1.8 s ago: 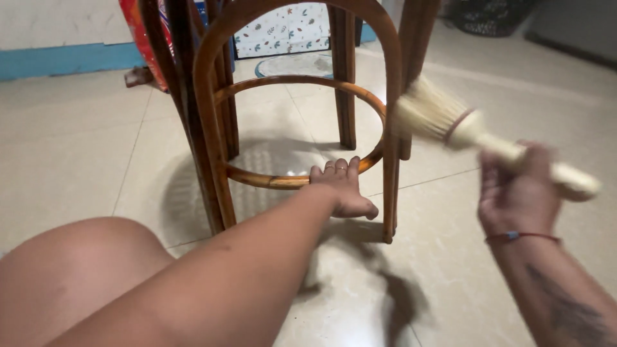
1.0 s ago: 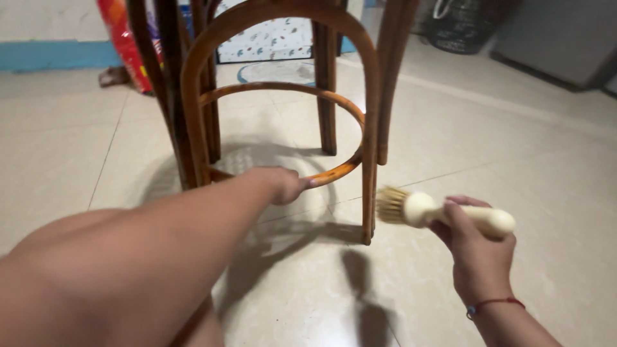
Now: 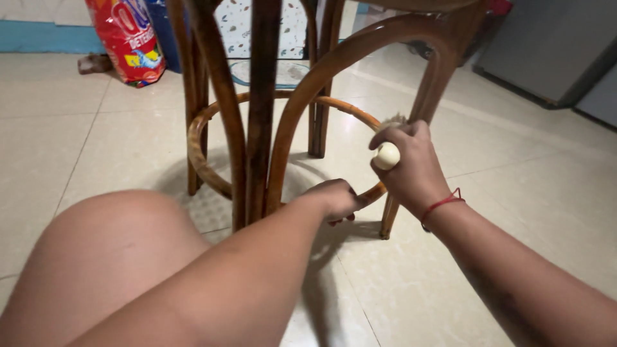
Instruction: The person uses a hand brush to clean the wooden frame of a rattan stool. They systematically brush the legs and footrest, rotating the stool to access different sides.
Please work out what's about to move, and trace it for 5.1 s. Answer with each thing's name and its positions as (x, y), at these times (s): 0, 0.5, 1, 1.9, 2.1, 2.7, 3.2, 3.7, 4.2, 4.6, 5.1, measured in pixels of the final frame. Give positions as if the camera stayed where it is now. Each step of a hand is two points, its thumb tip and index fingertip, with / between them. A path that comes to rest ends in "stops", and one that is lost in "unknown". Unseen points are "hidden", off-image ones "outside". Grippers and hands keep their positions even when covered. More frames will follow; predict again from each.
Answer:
cream hand brush: (389, 150) (386, 141) (400, 133) (414, 132) (406, 154) (424, 157) (509, 137) (505, 189) (451, 162) (456, 159) (438, 204)
wooden rattan chair: (294, 96) (302, 105) (308, 100) (307, 99) (308, 101) (305, 100) (307, 97) (305, 88) (279, 91) (257, 84) (261, 84)
left hand: (371, 200)/(351, 217) (383, 201)/(359, 220) (381, 203)/(358, 220) (381, 202)/(364, 215) (383, 202)/(367, 214) (378, 199)/(364, 212) (387, 223)/(360, 211) (342, 209)/(324, 201) (330, 200)/(329, 171) (339, 192)/(328, 174) (346, 194)/(332, 177)
right hand: (374, 161)/(376, 146) (373, 152)/(381, 141) (383, 145)/(393, 142) (395, 142)/(398, 137) (389, 155)/(392, 147) (443, 158)/(445, 149) (546, 147)/(526, 145) (546, 193)/(532, 187) (481, 165)/(471, 163) (483, 176)/(468, 170) (463, 214)/(449, 209)

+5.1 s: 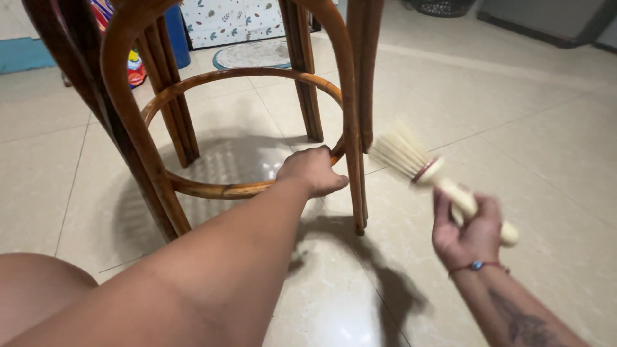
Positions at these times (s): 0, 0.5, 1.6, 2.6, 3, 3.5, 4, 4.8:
cream hand brush: (442, 183) (434, 222) (427, 195) (455, 85) (424, 65) (424, 138) (498, 221) (483, 196)
wooden rattan chair: (236, 77) (237, 80) (235, 76) (241, 77) (225, 82) (330, 108) (346, 122) (326, 87)
left hand: (340, 183)/(325, 166) (345, 185)/(328, 170) (350, 187)/(332, 171) (350, 184)/(332, 167) (356, 196)/(325, 197) (315, 206)/(319, 193) (283, 161)/(297, 136) (313, 141)/(253, 102)
right hand: (469, 193)/(454, 188) (459, 214)/(450, 215) (453, 192)/(445, 197) (460, 2)/(454, 7) outside outside/(450, 21) (557, 162)/(529, 166) (510, 185)/(509, 184)

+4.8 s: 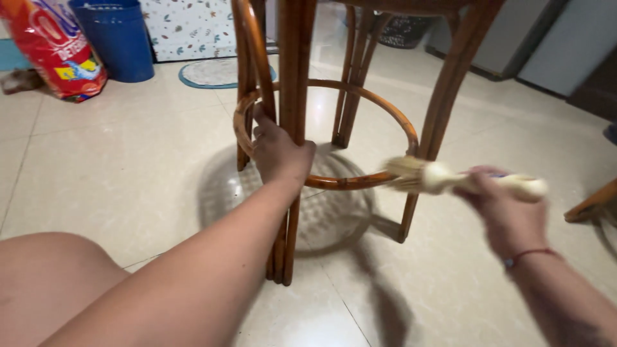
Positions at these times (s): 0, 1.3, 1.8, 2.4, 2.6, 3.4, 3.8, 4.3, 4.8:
cream hand brush: (455, 180) (522, 94) (533, 77) (483, 146) (479, 148) outside hidden hidden hidden
left hand: (308, 142)/(252, 106) (309, 146)/(252, 101) (308, 148)/(252, 102) (330, 148)/(255, 115) (374, 151)/(307, 99) outside unknown
right hand: (475, 170)/(473, 170) (518, 109)/(529, 105) (535, 96)/(549, 89) (514, 127)/(491, 141) (509, 112)/(486, 134) outside unknown

